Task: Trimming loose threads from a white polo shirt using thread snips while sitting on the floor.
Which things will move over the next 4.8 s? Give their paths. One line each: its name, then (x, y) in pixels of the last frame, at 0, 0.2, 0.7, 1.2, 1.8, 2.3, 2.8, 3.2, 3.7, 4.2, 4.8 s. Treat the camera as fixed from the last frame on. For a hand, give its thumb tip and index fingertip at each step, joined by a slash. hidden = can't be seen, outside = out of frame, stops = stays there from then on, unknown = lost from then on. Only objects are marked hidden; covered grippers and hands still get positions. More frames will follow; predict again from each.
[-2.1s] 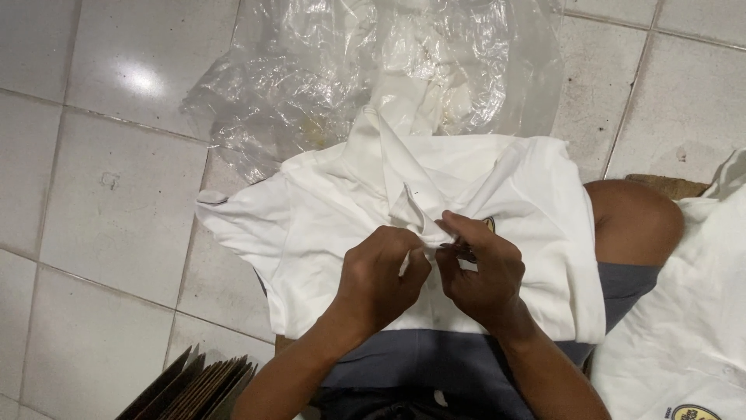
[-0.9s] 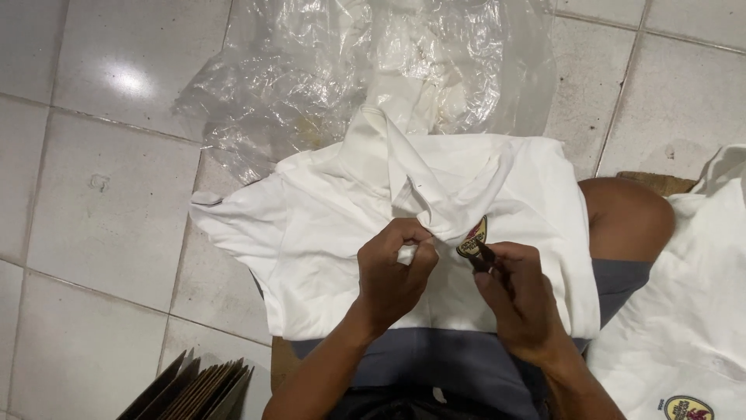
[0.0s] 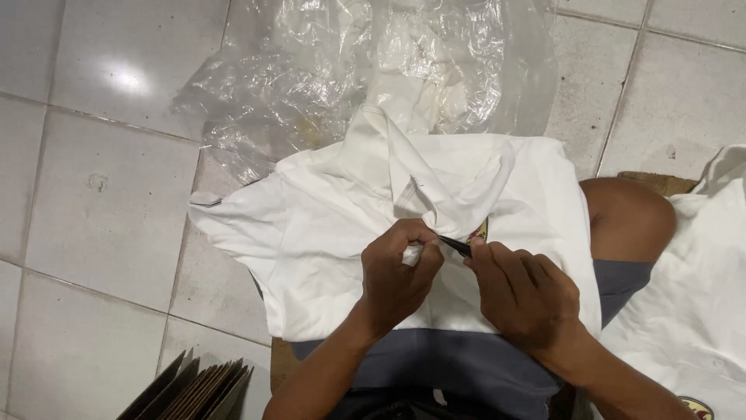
black thread snips: (462, 247) (461, 246) (491, 242) (468, 275) (493, 245) (505, 241) (505, 226) (493, 264) (486, 268) (501, 255) (512, 277)
left hand: (426, 243)/(431, 244) (427, 243)/(432, 247) (384, 215)/(388, 221) (432, 231)/(434, 238) (421, 218)/(442, 180) (447, 202)/(458, 191) (452, 187)/(457, 171) (447, 233)/(447, 235) (448, 238)/(442, 249) (444, 247)/(442, 258) (453, 254)/(456, 263)
right hand: (465, 254)/(477, 243) (465, 254)/(475, 242) (478, 250)/(496, 224) (440, 256)/(463, 249) (457, 254)/(459, 248) (477, 237)/(476, 244) (472, 228)/(468, 224) (459, 241)/(455, 238) (455, 248)/(455, 249) (462, 243)/(462, 237) (473, 274)/(512, 248)

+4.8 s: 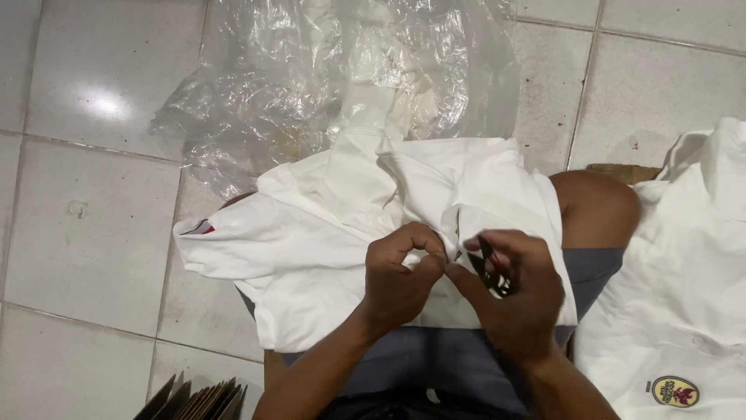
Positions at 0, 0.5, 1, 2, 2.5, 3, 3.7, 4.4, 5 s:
black thread snips: (490, 271) (490, 242) (511, 267) (479, 253) (509, 248) (513, 246) (520, 250) (516, 251) (535, 217)
left hand: (433, 253)/(436, 261) (432, 262)/(435, 271) (450, 259)/(453, 269) (453, 261)/(455, 269) (454, 260)/(446, 267) (464, 254)/(449, 247) (463, 248)/(455, 246) (468, 245)/(462, 246) (425, 246)/(416, 238)
right hand: (454, 270)/(487, 243) (462, 251)/(470, 239) (484, 264)/(521, 246) (494, 253)/(493, 252) (472, 247)/(496, 215) (469, 243)/(495, 217) (474, 247)/(501, 221) (480, 252)/(512, 229) (503, 204)/(501, 214)

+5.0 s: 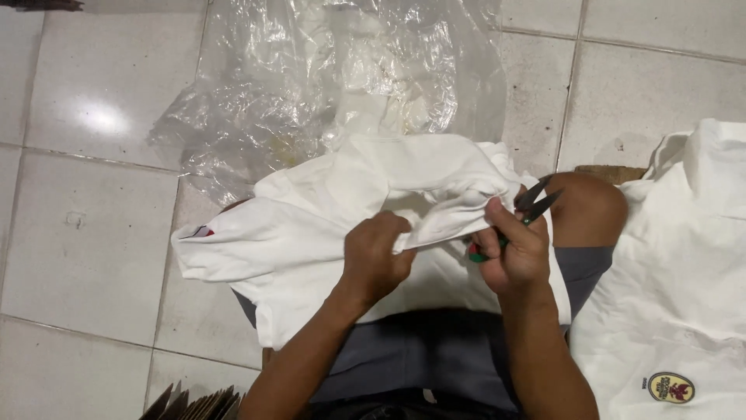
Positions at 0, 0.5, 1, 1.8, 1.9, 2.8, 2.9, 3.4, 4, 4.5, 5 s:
white polo shirt with flag patch: (387, 226) (386, 228) (388, 230) (391, 229) (391, 230) (390, 232) (390, 233) (383, 235) (379, 235) (375, 238) (383, 235)
black thread snips: (523, 211) (485, 254) (492, 256) (485, 265) (489, 263) (487, 265) (487, 265) (457, 274) (441, 258) (506, 277) (460, 267)
left hand: (418, 244)/(409, 236) (392, 229)/(385, 256) (415, 253)/(414, 248) (402, 289)/(404, 292) (401, 287)/(403, 291) (417, 268)/(421, 272) (419, 268)/(424, 273) (419, 261)/(421, 260) (421, 263)/(426, 262) (263, 183)/(247, 163) (371, 245)/(360, 240)
right hand: (492, 199)/(491, 209) (449, 243)/(451, 271) (451, 238)/(460, 241) (446, 248)/(466, 265) (448, 244)/(468, 258) (448, 250)/(462, 259) (450, 250)/(464, 255) (467, 279)/(477, 268) (467, 263)/(452, 254) (467, 270)/(488, 251) (459, 256)/(448, 257)

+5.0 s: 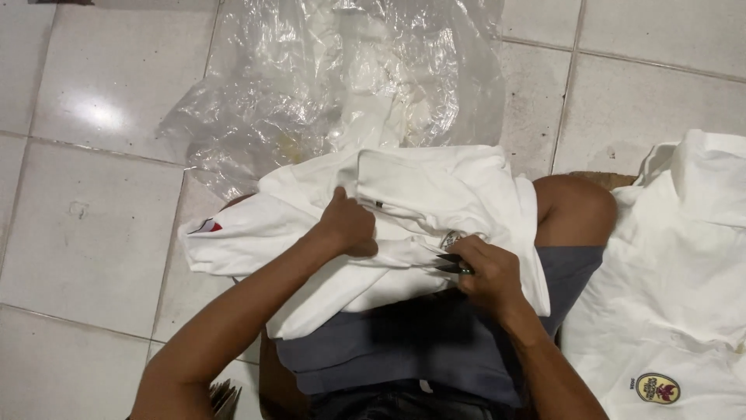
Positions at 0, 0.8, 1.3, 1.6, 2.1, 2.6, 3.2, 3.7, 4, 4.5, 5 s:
white polo shirt with flag patch: (382, 233) (379, 235) (379, 237) (379, 237) (377, 233) (373, 233) (373, 234) (373, 232) (373, 232) (379, 228) (359, 235)
black thread snips: (457, 264) (450, 226) (446, 226) (434, 200) (446, 215) (414, 229) (416, 229) (445, 225) (434, 213) (416, 206) (424, 265)
left hand: (370, 243)/(359, 238) (349, 199)/(346, 176) (358, 211)/(363, 189) (368, 213)/(380, 204) (374, 232)/(381, 230) (386, 239)/(391, 239) (393, 241)/(400, 237) (366, 228)/(371, 225) (294, 171)/(279, 143) (362, 180)/(365, 171) (273, 228)/(272, 246)
right hand: (456, 254)/(446, 254) (417, 247)/(409, 229) (421, 243)/(413, 220) (393, 220)/(390, 187) (406, 225)/(417, 191) (428, 230)/(428, 223) (427, 232)/(425, 223) (431, 227)/(446, 208) (414, 227)/(429, 191) (400, 219)/(407, 189) (410, 236)/(417, 241)

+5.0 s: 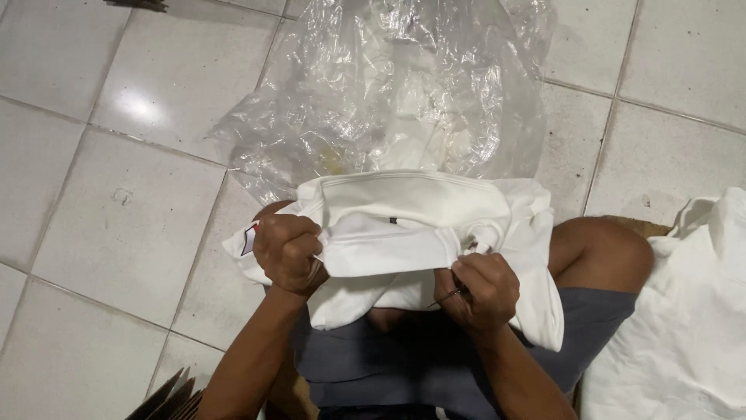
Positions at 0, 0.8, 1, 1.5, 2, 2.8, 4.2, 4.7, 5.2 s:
black thread snips: (459, 289) (481, 289) (432, 260) (452, 248) (452, 277) (453, 276) (505, 221) (492, 247) (485, 259)
left hand: (323, 234)/(317, 251) (327, 244)/(335, 261) (354, 240)/(355, 243) (393, 258)/(380, 259) (400, 264)/(395, 267) (395, 278)/(392, 272) (449, 207)/(450, 183) (425, 240)/(407, 241) (411, 252)/(412, 255)
right hand: (447, 258)/(455, 264) (431, 304)/(436, 262) (393, 268)/(404, 261) (416, 261)/(423, 256) (412, 269)/(414, 272) (415, 269)/(416, 269) (479, 215)/(490, 204) (442, 246)/(462, 215) (437, 247)/(457, 229)

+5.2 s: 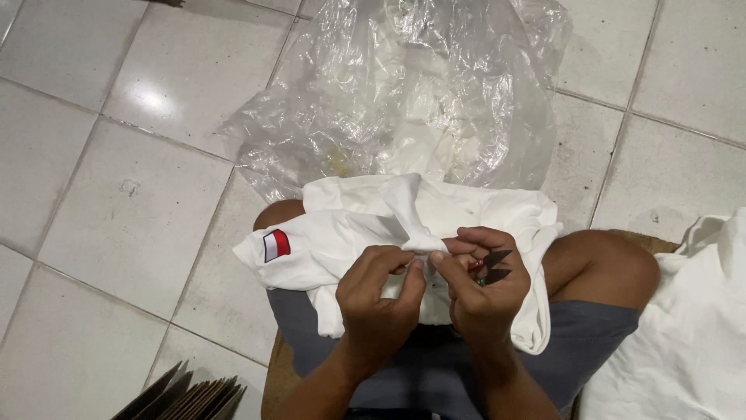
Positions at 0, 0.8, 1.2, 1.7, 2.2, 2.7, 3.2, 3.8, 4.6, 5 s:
white polo shirt with flag patch: (408, 249) (409, 251) (405, 248) (404, 248) (403, 247) (404, 247) (417, 250) (394, 259) (411, 261) (395, 257)
black thread snips: (487, 267) (484, 276) (472, 279) (449, 261) (452, 257) (530, 274) (504, 399) (493, 405) stops
left hand: (412, 257)/(414, 260) (413, 255)/(412, 269) (416, 257)/(419, 262) (418, 258)/(422, 266) (411, 257)/(416, 262) (478, 209)/(449, 192) (382, 240)/(400, 207) (315, 287)/(334, 223) (288, 297)/(313, 222) (291, 304)/(317, 224)
right hand: (438, 252)/(460, 235) (435, 255)/(458, 238) (461, 280)/(486, 270) (463, 262)/(465, 259) (468, 260)/(470, 259) (493, 271)/(515, 257) (486, 370)/(494, 346) (433, 259)/(432, 234) (555, 258)/(534, 203) (487, 271)/(524, 253)

